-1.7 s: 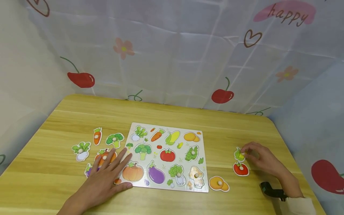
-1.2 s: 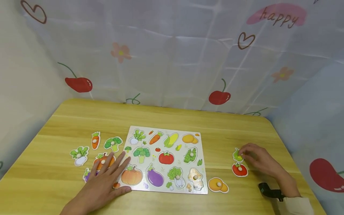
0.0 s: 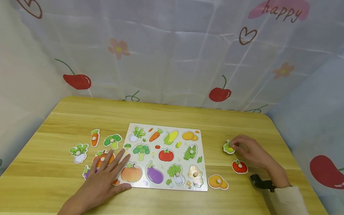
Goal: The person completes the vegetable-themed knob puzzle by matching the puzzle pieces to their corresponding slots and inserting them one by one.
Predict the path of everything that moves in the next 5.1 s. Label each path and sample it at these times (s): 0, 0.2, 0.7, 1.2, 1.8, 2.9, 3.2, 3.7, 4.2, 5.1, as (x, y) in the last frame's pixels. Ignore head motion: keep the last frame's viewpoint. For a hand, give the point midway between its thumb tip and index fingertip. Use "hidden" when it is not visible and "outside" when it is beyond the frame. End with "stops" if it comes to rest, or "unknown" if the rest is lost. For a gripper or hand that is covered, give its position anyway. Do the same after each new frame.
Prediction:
corn puzzle piece: (230, 147) (227, 146) (218, 142) (209, 141) (194, 137) (171, 138) stops
right hand: (234, 148) (231, 147) (222, 144) (213, 141) (196, 137) (174, 139) (172, 140) (171, 140) (171, 138) (201, 145)

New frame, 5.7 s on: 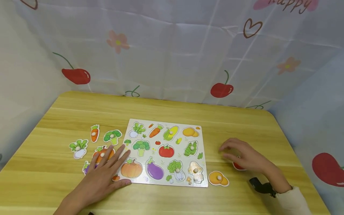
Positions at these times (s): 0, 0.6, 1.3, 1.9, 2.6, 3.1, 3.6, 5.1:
red tomato puzzle piece: (239, 165) (239, 165) (241, 163) (241, 162) (236, 160) (231, 157) (220, 154) (186, 149)
right hand: (223, 154) (239, 159) (242, 164) (243, 164) (237, 162) (232, 159) (222, 155) (187, 151)

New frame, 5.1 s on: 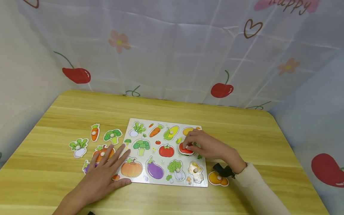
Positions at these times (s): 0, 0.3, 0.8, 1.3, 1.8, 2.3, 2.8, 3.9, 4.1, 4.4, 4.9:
red tomato puzzle piece: (187, 149) (179, 149) (167, 150) stops
right hand: (187, 151) (180, 152) (169, 152) (167, 153) (167, 152) (179, 153) (198, 161) (218, 181) (219, 182) (219, 182) (220, 178)

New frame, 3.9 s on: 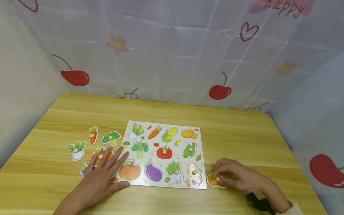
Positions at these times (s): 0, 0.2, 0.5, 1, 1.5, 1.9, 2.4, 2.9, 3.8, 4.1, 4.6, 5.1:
orange potato puzzle piece: (217, 180) (217, 180) (217, 180) (217, 176) (216, 163) (212, 153) (208, 144) (198, 135) (189, 134) stops
right hand: (217, 183) (217, 183) (218, 184) (218, 179) (218, 166) (214, 156) (209, 147) (200, 137) (189, 136) (189, 136) (191, 134) (204, 143)

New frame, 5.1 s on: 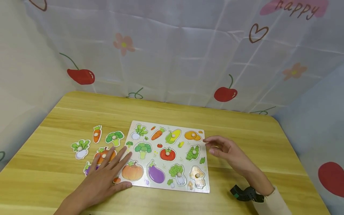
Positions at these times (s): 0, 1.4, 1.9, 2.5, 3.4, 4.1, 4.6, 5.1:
orange pumpkin puzzle piece: (106, 156) (106, 156) (106, 156) (106, 156) (106, 156) (105, 156) (108, 156) (119, 161)
right hand: (208, 146) (204, 161) unknown

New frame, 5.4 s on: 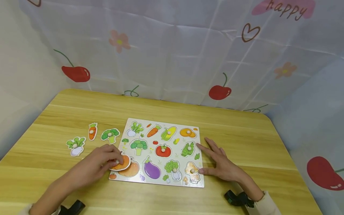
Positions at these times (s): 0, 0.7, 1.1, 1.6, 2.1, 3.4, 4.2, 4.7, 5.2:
orange pumpkin puzzle piece: (120, 162) (129, 168) stops
left hand: (122, 165) (131, 171) (131, 172) (131, 171) (131, 171) (118, 141) (112, 136) stops

